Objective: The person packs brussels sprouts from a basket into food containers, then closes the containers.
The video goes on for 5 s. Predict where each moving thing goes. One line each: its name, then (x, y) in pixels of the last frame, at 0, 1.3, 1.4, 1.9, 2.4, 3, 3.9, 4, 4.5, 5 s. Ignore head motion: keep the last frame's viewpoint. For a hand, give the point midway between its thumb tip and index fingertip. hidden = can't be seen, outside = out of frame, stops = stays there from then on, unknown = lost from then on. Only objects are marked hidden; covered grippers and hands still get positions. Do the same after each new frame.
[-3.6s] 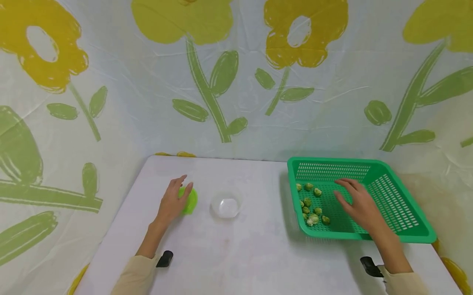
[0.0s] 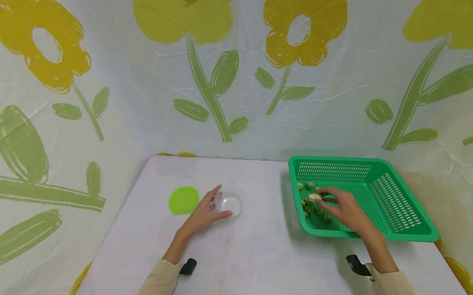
pale brussels sprout: (315, 197) (286, 182) (284, 181) (264, 181) (247, 186) (233, 192) (225, 200) (224, 201) stops
right hand: (318, 199) (290, 184) (286, 183) (266, 183) (249, 186) (234, 194) (224, 202) (224, 202) stops

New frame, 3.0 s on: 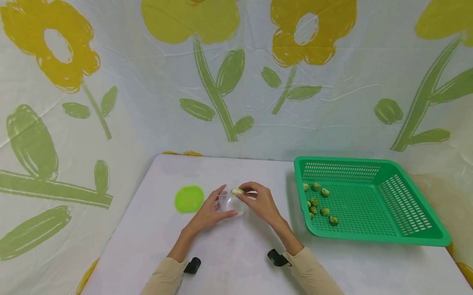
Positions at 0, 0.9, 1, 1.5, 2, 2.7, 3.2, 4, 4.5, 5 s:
pale brussels sprout: (238, 192) (230, 200) stops
right hand: (239, 193) (229, 201) (228, 202) (229, 204) (229, 205) (234, 202) (244, 197) (276, 183) (300, 182) (311, 188)

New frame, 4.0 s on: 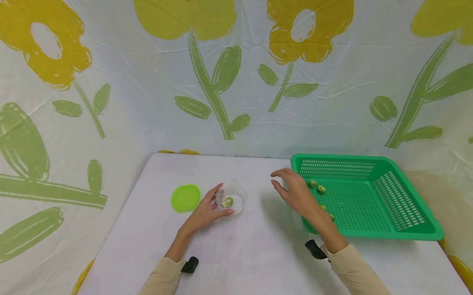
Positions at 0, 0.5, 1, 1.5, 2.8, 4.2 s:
green brussels sprout: hidden hidden hidden hidden (309, 198) (306, 175)
right hand: (273, 181) (297, 179) (308, 186) (309, 193) (310, 199) (306, 178)

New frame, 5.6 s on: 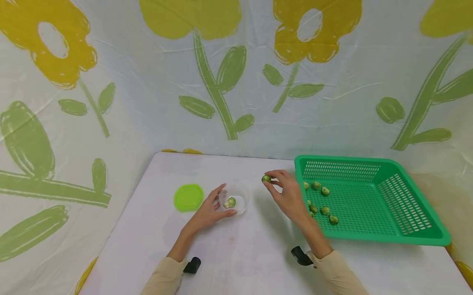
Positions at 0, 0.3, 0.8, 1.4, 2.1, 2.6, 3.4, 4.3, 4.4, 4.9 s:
green brussels sprout: (266, 179) (253, 182) (238, 189) (235, 193) (232, 193) hidden hidden (234, 197) stops
right hand: (265, 181) (253, 184) (238, 191) (233, 195) (233, 196) (236, 198) (234, 197) (239, 194) (242, 193) (259, 185)

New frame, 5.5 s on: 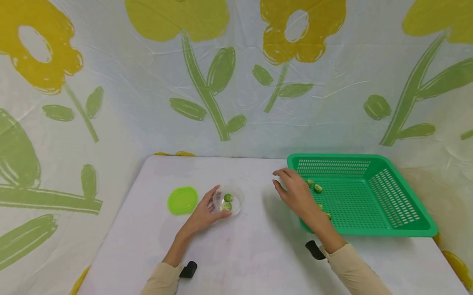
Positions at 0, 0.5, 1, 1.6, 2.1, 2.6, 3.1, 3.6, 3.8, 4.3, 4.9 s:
green brussels sprout: (320, 207) hidden hidden hidden hidden (319, 204) (316, 196) (311, 188) (309, 185) (302, 176) (281, 176)
right hand: (275, 179) (296, 179) (308, 187) (312, 199) (316, 207) (316, 205) (312, 199) (309, 191) (308, 188) (301, 178) (280, 178)

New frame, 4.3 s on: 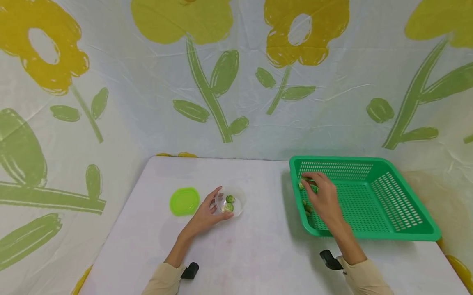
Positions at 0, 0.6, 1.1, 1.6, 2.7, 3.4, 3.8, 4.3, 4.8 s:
green brussels sprout: (304, 179) (283, 178) (265, 180) (249, 184) (234, 197) (233, 201) hidden hidden hidden
right hand: (303, 180) (282, 180) (263, 182) (248, 185) (233, 199) (233, 203) stops

